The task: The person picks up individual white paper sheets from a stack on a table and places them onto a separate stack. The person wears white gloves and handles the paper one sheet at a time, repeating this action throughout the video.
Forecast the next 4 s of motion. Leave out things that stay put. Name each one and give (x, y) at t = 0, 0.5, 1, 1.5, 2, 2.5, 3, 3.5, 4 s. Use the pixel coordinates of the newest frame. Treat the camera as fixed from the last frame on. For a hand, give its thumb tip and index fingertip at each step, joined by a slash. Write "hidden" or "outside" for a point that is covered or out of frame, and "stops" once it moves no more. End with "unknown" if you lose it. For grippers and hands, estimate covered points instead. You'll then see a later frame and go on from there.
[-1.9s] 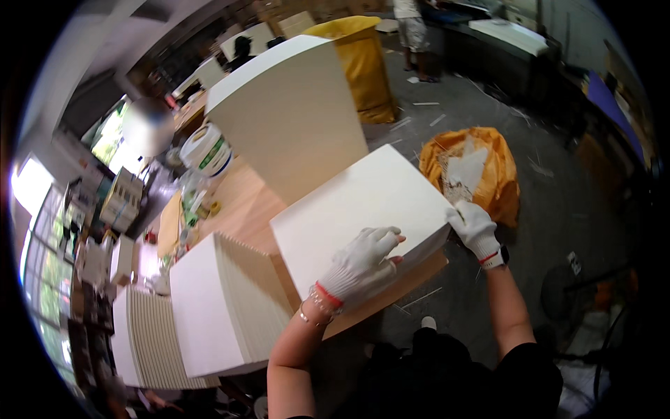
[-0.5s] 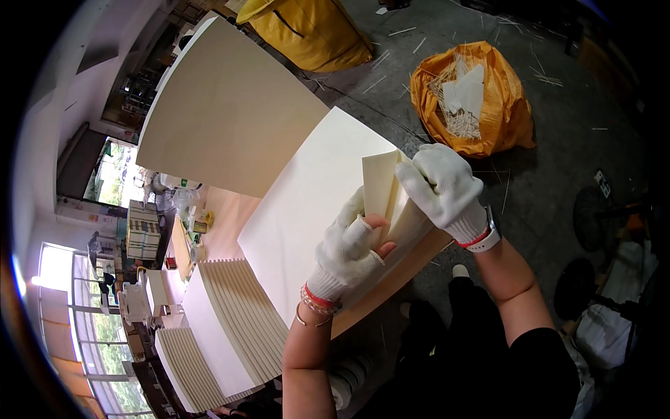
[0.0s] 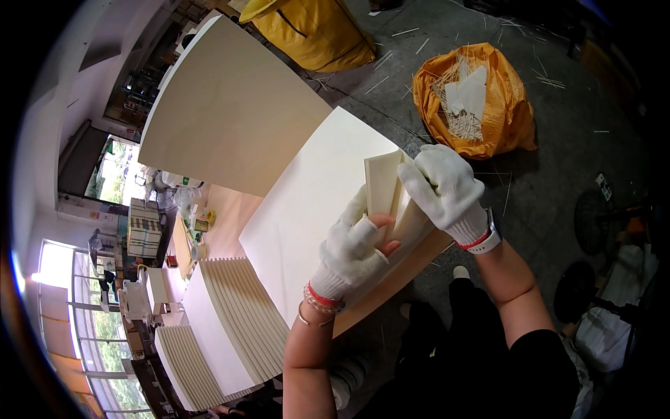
bundle of white paper sheets: (321, 209) (321, 209) (321, 209) (320, 209) (321, 209) (321, 209) (322, 208) (313, 212) (269, 246)
left hand: (388, 239)/(396, 210) (387, 240)/(397, 208) (390, 238)/(395, 214) (393, 236)/(393, 212) (391, 234)/(389, 215) (389, 237)/(393, 212) (396, 239)/(393, 218) (383, 233)/(387, 195) (331, 237)/(305, 198)
right hand: (405, 184)/(403, 176) (403, 183)/(406, 181) (403, 184)/(409, 177) (406, 184)/(404, 177) (405, 182)/(407, 175) (408, 185)/(403, 173) (409, 185)/(404, 171) (416, 199)/(416, 177) (406, 203)/(394, 186)

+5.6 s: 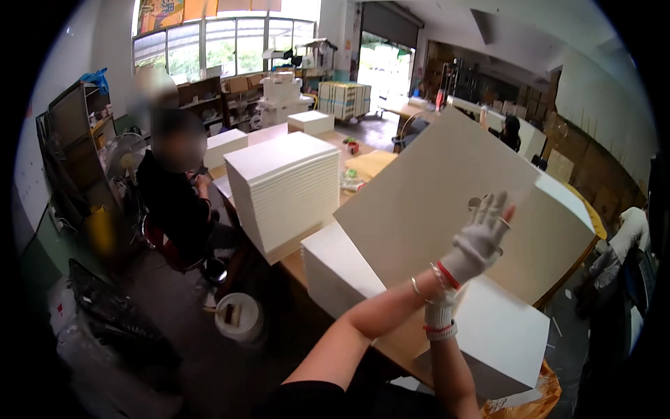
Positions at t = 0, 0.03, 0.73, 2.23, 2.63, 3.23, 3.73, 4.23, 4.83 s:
bundle of white paper sheets: (434, 204) (428, 203) (377, 250) (380, 248) (387, 243) stops
left hand: (500, 241)/(510, 208) (486, 241)/(494, 209) (308, 256)/(318, 244) (305, 255)/(313, 251) (296, 243)/(301, 230) (492, 371)/(501, 369) (505, 372)/(508, 368) (501, 380)/(510, 366) (501, 374)/(520, 369)
right hand: (432, 281)/(437, 264) (426, 276)/(430, 259) (380, 319)/(399, 296) (377, 317)/(395, 299) (430, 334)/(442, 319) (526, 383)/(522, 391) (532, 366)/(535, 369) (532, 372)/(543, 365) (535, 372)/(542, 366)

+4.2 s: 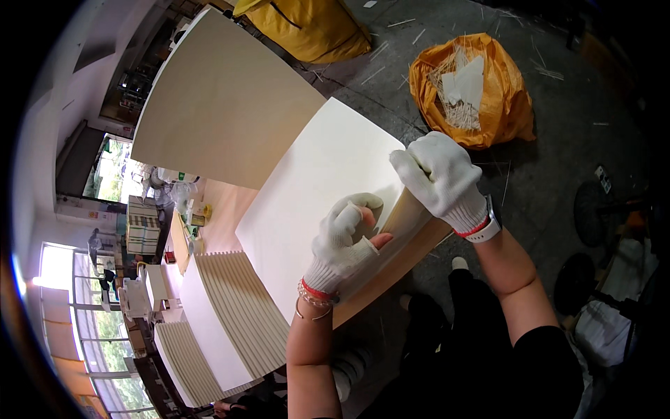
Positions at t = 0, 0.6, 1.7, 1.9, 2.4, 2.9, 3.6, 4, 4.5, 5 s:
left hand: (391, 239)/(371, 218) (383, 232)/(385, 201) (378, 230)/(388, 200) (385, 230)/(393, 198) (389, 231)/(392, 202) (390, 231)/(391, 202) (391, 229)/(386, 209) (383, 225)/(387, 207) (392, 228)/(385, 202) (398, 214)/(390, 182)
right hand: (404, 177)/(397, 156) (405, 177)/(398, 161) (402, 172)/(400, 164) (401, 173)/(398, 163) (401, 175)/(396, 160) (402, 172)/(398, 159) (404, 172)/(397, 163) (404, 173)/(399, 160) (412, 173)/(403, 157) (406, 211)/(394, 193)

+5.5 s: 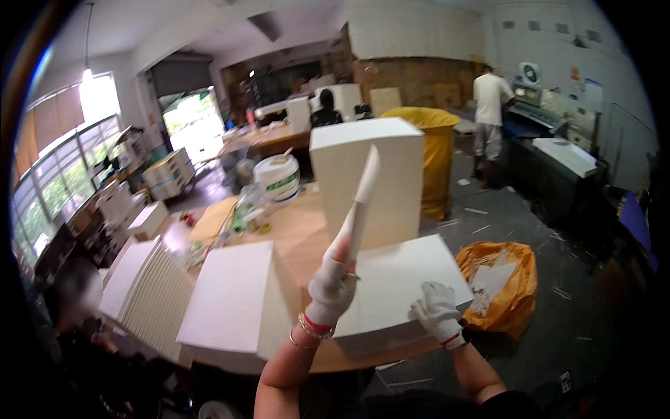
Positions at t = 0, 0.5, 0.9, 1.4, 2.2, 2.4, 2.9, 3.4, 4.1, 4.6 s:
bundle of white paper sheets: (359, 215) (274, 256) (243, 199) (238, 176) (229, 296) (228, 295) (228, 300) (232, 298) (227, 291) (227, 291)
left hand: (350, 263)/(347, 239) (256, 273)/(225, 260) (232, 209)/(203, 191) (277, 213)/(260, 181) (189, 336)/(188, 328) (190, 341)/(187, 330) (188, 345)/(189, 338) (189, 343)/(187, 339) (224, 345)/(218, 332) (428, 311)/(429, 303)
right hand: (413, 307)/(421, 297) (335, 344)/(337, 332) (333, 342)/(337, 324) (288, 286)/(281, 271) (260, 346)/(266, 328) (260, 353)/(264, 336) (262, 354)/(269, 345) (266, 359)/(269, 354) (438, 310)/(441, 306) (460, 292)/(470, 295)

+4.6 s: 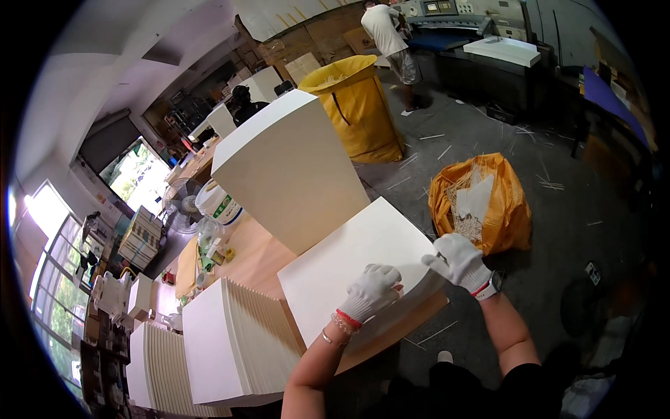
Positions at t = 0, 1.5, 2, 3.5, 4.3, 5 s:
left hand: (398, 288)/(395, 280) (402, 295)/(402, 274) (402, 292)/(406, 272) stops
right hand: (424, 258)/(438, 254) (421, 248)/(417, 243) (420, 249)/(419, 244) stops

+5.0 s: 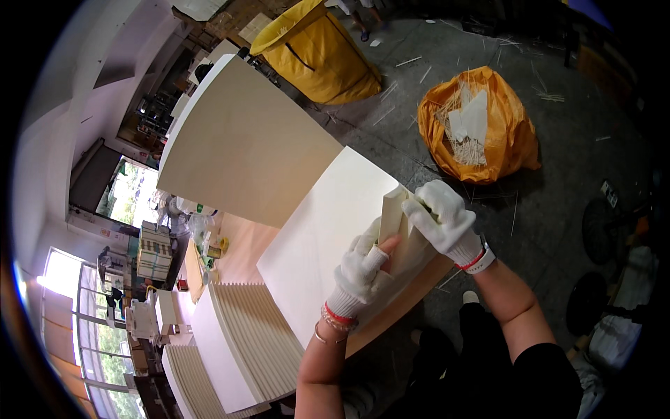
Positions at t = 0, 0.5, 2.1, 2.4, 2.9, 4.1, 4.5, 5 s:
bundle of white paper sheets: (332, 242) (332, 243) (153, 263) (155, 218) (241, 319) (248, 327) (249, 325) (255, 331)
left hand: (385, 261)/(396, 239) (401, 263)/(394, 234) (140, 318)/(122, 317) (151, 314)/(120, 315) (228, 384)/(222, 379) (246, 398)/(240, 392) (249, 397)/(245, 392) (287, 416)/(283, 414)
right hand: (410, 212)/(410, 207) (415, 216)/(418, 205) (316, 344)/(301, 320) (245, 305)/(234, 291) (251, 352)/(250, 336) (284, 384)/(267, 365) (287, 384)/(268, 366) (299, 371)/(288, 353)

